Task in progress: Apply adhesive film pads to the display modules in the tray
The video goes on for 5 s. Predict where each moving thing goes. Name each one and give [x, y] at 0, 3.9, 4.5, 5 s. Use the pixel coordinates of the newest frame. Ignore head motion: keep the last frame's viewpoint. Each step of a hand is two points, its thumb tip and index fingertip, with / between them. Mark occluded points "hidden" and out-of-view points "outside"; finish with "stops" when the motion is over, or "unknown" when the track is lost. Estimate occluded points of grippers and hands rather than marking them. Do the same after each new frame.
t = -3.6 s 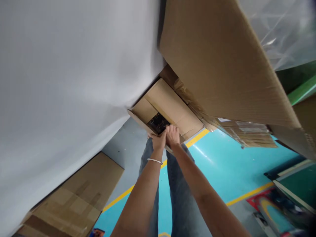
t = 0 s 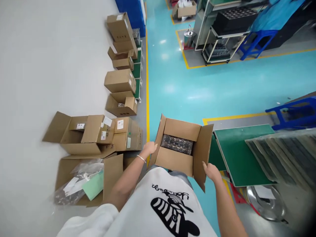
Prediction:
brown cardboard box: [179, 150] outside outside outside
stack of clear trays of display modules: [177, 145] outside outside outside
left hand: [157, 149]/[155, 145] outside outside outside

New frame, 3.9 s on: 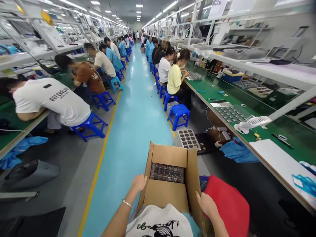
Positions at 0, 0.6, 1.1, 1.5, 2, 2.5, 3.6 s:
brown cardboard box: [169, 184] [172, 120] [181, 100] [184, 97] [184, 93] [185, 97] [184, 101]
stack of clear trays of display modules: [167, 174] [172, 119] [181, 101] stops
left hand: [148, 179]/[146, 175] [160, 113]/[159, 112] [175, 92]/[174, 92] [180, 91]/[179, 91] [176, 93]/[178, 92] [181, 101]/[180, 101] [172, 100]/[172, 99]

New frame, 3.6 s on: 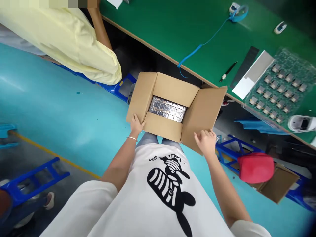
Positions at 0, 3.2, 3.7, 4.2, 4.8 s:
brown cardboard box: [170, 111] [167, 122] [160, 130] [168, 111] [171, 110]
left hand: [144, 120]/[140, 115] [168, 141]/[165, 140] [188, 140]/[186, 137] [185, 127]/[183, 126] unknown

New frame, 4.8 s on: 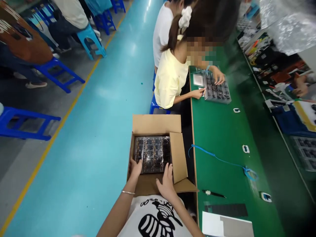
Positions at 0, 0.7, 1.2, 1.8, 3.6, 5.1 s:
brown cardboard box: [157, 157] [157, 151] [157, 151] [157, 151] [157, 151] [151, 152]
stack of clear trays of display modules: [152, 154] [157, 151] [157, 152] [155, 157] [229, 121] [226, 122]
right hand: [159, 178]/[167, 164] [171, 152]/[173, 151] unknown

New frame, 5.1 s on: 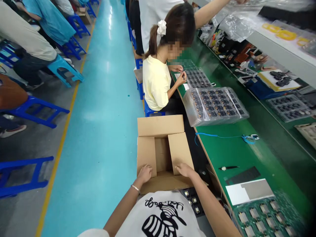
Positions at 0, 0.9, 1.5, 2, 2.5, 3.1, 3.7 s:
brown cardboard box: [162, 155] [162, 151] [162, 156] [162, 156] [167, 158] [161, 155] [165, 234]
left hand: [155, 167]/[154, 164] [146, 125]/[144, 119] [152, 165]/[151, 160] [143, 152]/[142, 151] [154, 137]/[152, 136] [151, 135]/[150, 133] [176, 185]/[178, 181]
right hand: [175, 163]/[175, 160] [172, 177]/[172, 169] [179, 166]/[181, 163] [187, 150]/[188, 149] [191, 169]/[193, 168] [180, 177]/[183, 177] outside

